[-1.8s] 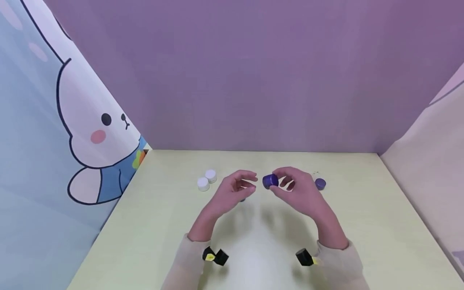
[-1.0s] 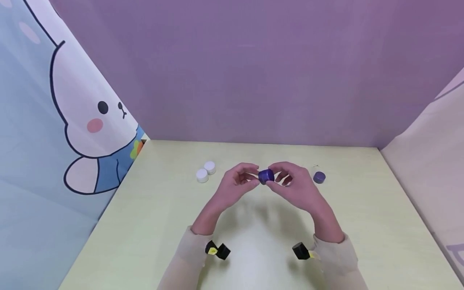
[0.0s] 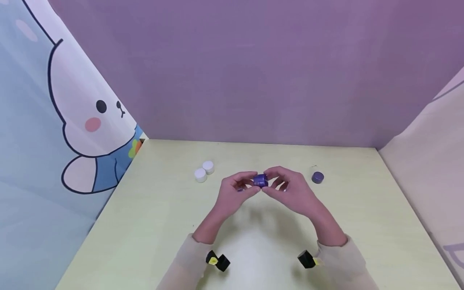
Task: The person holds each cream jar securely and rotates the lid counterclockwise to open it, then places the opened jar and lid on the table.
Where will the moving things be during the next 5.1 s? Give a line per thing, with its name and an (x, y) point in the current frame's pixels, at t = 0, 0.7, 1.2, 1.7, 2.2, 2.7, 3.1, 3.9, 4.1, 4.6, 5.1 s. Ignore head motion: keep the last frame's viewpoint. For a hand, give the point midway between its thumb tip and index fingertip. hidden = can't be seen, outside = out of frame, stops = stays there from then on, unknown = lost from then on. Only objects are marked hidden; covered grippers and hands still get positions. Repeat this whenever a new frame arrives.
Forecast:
small purple cream jar: (258, 181) (259, 189) (259, 191) (259, 191) (259, 195) (257, 194) (257, 190) stops
purple jar lid with white lining: (265, 180) (264, 188) (265, 190) (264, 189) (266, 193) (264, 192) (263, 189) stops
left hand: (256, 181) (260, 190) (259, 192) (260, 193) (262, 196) (261, 196) (261, 192) stops
right hand: (261, 183) (263, 190) (263, 193) (261, 192) (260, 197) (260, 197) (259, 193) (258, 192) (258, 192) (260, 190) (264, 185)

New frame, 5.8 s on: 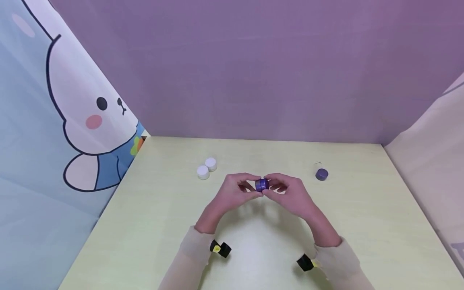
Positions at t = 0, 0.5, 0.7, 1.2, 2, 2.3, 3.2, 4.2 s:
right hand: (262, 186) (266, 182) (263, 185) (263, 186) (263, 185) (264, 185) (264, 186) (270, 181)

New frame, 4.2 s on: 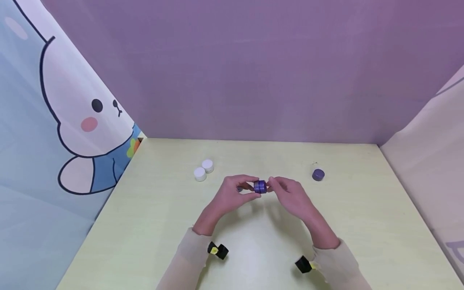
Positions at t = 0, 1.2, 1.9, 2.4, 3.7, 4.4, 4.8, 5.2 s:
right hand: (267, 182) (265, 184) (262, 189) (262, 186) (263, 191) (264, 193) (266, 192) (269, 192)

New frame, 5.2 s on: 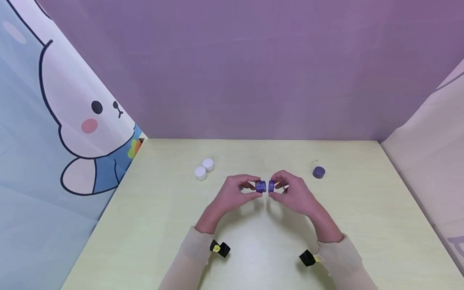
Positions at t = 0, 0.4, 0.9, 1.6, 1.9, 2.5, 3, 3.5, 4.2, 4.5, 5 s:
purple jar lid with white lining: (271, 186) (275, 185) (283, 182) (294, 174) (296, 174) (299, 177) (300, 179) stops
right hand: (270, 189) (272, 187) (280, 184) (292, 174) (295, 175) (298, 177) (298, 179) stops

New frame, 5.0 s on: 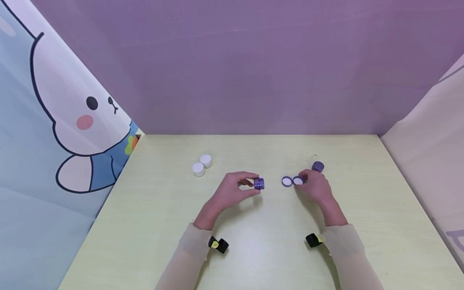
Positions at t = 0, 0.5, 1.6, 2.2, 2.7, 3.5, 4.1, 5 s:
small purple cream jar: (259, 184) (258, 183) (256, 181) (252, 182) (240, 175) (227, 173) (225, 175) (225, 178)
left hand: (259, 186) (258, 186) (257, 184) (254, 184) (242, 176) (229, 174) (227, 176) (226, 179)
right hand: (297, 181) (297, 181) (299, 178) (295, 176) (292, 176) (287, 178) (283, 181) (281, 182)

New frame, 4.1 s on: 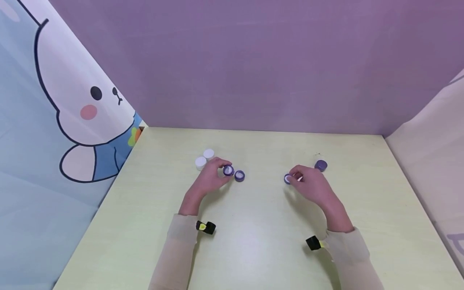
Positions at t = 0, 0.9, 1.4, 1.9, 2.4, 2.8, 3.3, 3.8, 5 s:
left hand: (230, 172) (229, 174) (229, 175) (229, 176) (229, 176) (229, 175) (228, 174) (230, 169) (254, 182)

